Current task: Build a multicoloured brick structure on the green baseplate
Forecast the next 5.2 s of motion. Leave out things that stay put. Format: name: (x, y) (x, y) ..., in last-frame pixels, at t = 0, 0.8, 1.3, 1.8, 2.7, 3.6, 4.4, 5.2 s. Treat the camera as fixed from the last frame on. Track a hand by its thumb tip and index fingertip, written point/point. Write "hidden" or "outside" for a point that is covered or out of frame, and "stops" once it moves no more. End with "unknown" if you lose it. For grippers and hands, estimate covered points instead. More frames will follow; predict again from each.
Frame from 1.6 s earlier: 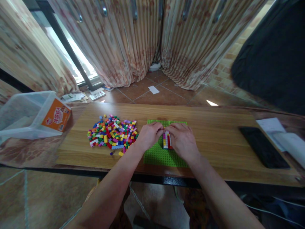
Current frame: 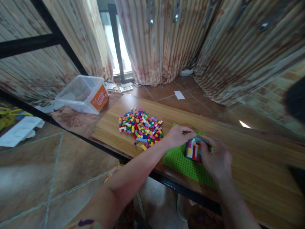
white brick: hidden (154, 147) (182, 140) (202, 141) (197, 139) (199, 140) stops
small pale pink brick: hidden hidden hidden hidden (163, 121) (163, 121) (161, 122) (185, 123)
left hand: (196, 134)/(196, 138) (168, 112)/(169, 116) (175, 118)/(176, 121) (189, 133)/(191, 136) (194, 136)/(194, 140) (196, 136)/(195, 139) (160, 128)/(159, 129) (185, 125)/(183, 127)
right hand: (203, 142)/(199, 137) (157, 148)/(155, 148) (185, 142)/(183, 141) (207, 143)/(204, 144) (200, 140)/(199, 138) (205, 136)/(202, 136) (218, 136)/(215, 137) (217, 135)/(212, 134)

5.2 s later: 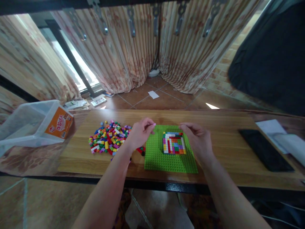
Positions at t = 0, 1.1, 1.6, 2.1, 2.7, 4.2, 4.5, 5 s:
small pale pink brick: (154, 124) (183, 128) (177, 135) (176, 135) (180, 130) (178, 135) stops
left hand: (155, 126)/(154, 128) (163, 130)/(164, 131) (162, 131)/(163, 132) (163, 131)/(164, 132) (164, 129)/(165, 130) (163, 133)/(165, 130) stops
right hand: (181, 126)/(179, 126) (184, 129)/(181, 130) (178, 135)/(176, 136) (175, 135)/(175, 133) (180, 130)/(177, 128) (179, 135)/(179, 135) (177, 135)/(178, 132) (177, 136)/(177, 132)

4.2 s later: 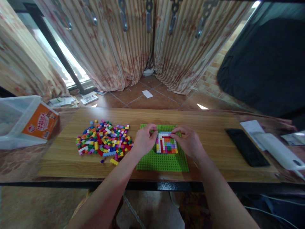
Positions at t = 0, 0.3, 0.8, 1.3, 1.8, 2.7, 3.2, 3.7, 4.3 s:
long red brick: hidden hidden hidden hidden hidden hidden (129, 153) (130, 152) (128, 145)
left hand: (156, 132)/(158, 130) (157, 132)/(159, 130) (156, 132)/(159, 130) (153, 130)/(156, 133) (159, 131)/(159, 140) (160, 129)/(160, 139) (127, 116)/(131, 116) (124, 117)/(129, 116) (127, 118)/(130, 117)
right hand: (172, 134)/(172, 135) (169, 135)/(170, 132) (169, 135)/(170, 132) (174, 130)/(171, 136) (170, 132)/(168, 135) (171, 132)/(171, 134) (153, 143)/(151, 142) (131, 152)/(131, 150) (129, 147)/(128, 141)

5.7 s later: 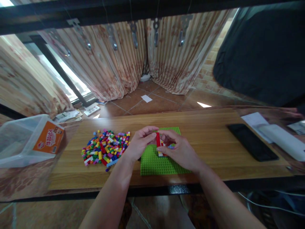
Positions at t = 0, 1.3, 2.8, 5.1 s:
long red brick: (158, 140) (174, 141) stops
left hand: (158, 135)/(159, 130) (158, 135)/(158, 134) (158, 137)/(161, 137) unknown
right hand: (159, 147)/(157, 134) (173, 150)/(171, 137) (172, 138)/(172, 139) (123, 161)/(119, 160)

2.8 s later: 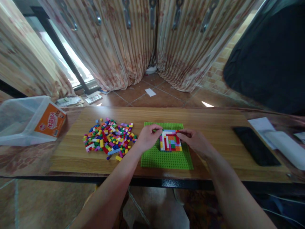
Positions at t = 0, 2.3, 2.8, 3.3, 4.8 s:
long light blue brick: (113, 152) (113, 152) (113, 156) (126, 140) (178, 138)
right hand: (175, 134)/(175, 135) (125, 151)/(120, 150) (117, 156)/(117, 156) (129, 143)/(127, 142) (180, 135)/(178, 136)

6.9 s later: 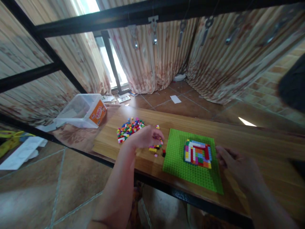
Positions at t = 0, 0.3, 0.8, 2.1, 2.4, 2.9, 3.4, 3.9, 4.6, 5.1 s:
yellow brick: (153, 149) (153, 149) (157, 144) (157, 143) (157, 144) (168, 145) (181, 147) (198, 148) (200, 146) (199, 146)
left hand: (161, 144)/(165, 143) (149, 151)/(154, 150) (152, 144)/(154, 144) (152, 142)/(154, 143) (153, 145)/(156, 146) (157, 142)/(156, 143) (181, 141)/(182, 144) (196, 147)/(193, 149) (188, 144)/(190, 140) (194, 143)/(192, 138)
right hand: (217, 148)/(215, 153) (212, 147)/(210, 149) (211, 148)/(208, 149) (210, 148)/(207, 149) (210, 148)/(206, 149) (212, 147)/(207, 148) (215, 144)/(210, 144) (199, 150)/(194, 146) (204, 148)/(203, 144) (203, 144)/(202, 141)

